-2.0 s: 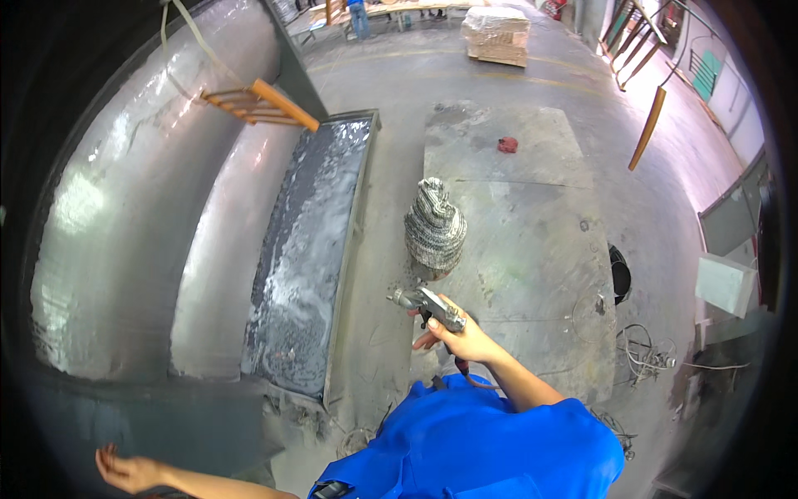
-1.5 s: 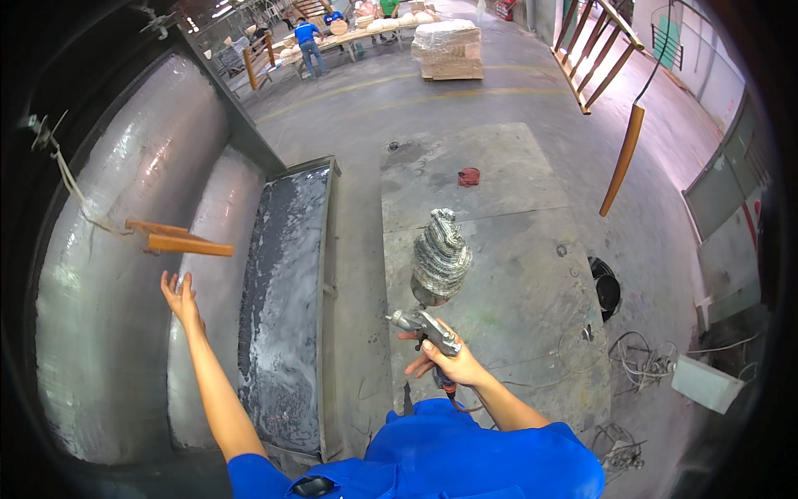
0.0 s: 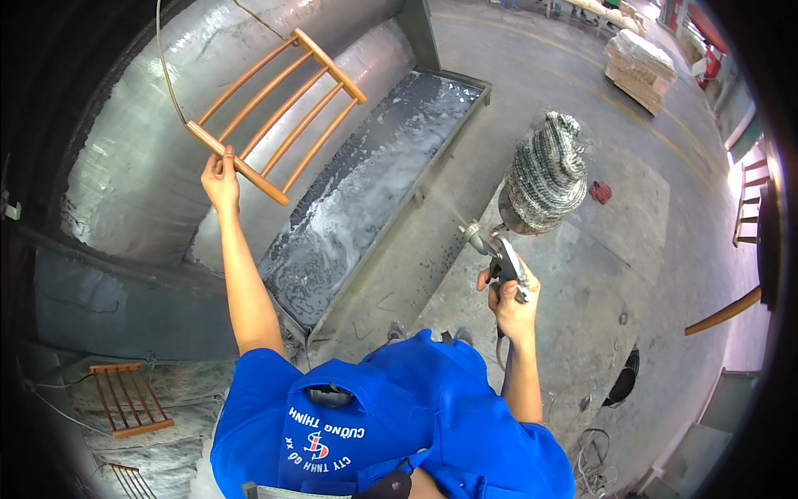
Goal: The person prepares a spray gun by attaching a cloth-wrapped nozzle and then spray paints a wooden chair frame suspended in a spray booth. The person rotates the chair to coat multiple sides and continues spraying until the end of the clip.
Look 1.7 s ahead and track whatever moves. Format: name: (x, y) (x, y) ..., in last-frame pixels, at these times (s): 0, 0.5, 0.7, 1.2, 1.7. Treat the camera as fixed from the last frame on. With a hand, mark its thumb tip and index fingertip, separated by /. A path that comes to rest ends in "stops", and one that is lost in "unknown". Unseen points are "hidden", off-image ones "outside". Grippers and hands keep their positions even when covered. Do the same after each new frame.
spray gun with cloth-wrapped cup: (509, 243) (495, 170) (454, 77) (220, 4) (256, 9)
slatted wooden chair back frame: (277, 115) (271, 111) (259, 115) (236, 117) (186, 106)
left hand: (230, 147)/(230, 151) (231, 149)/(232, 149) (233, 149)/(232, 148) (240, 144)/(238, 149) (122, 130)/(129, 128)
right hand: (516, 283)/(492, 242) (543, 207)/(486, 168) (466, 103)/(452, 88) outside/(260, 8) (247, 9)/(297, 24)

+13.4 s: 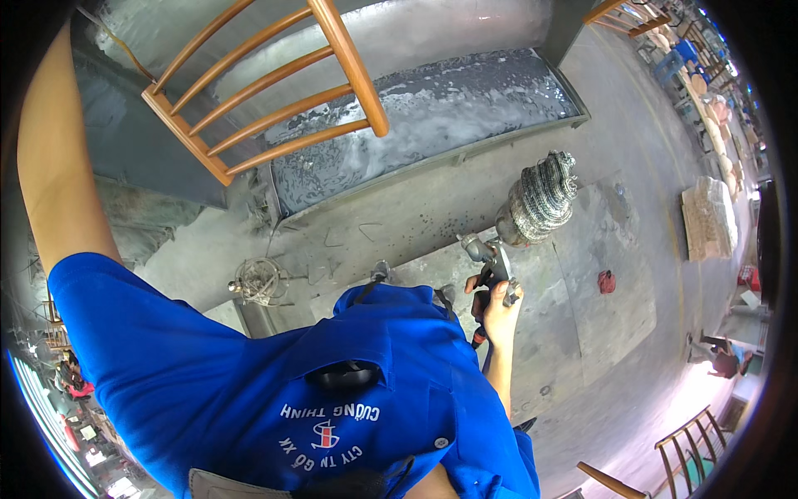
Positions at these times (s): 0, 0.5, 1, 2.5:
spray gun with cloth-wrapped cup: (503, 249) (457, 266) (406, 244) (387, 260)
right hand: (503, 279)/(483, 278) (465, 310)/(444, 271) (424, 295)/(402, 257) outside

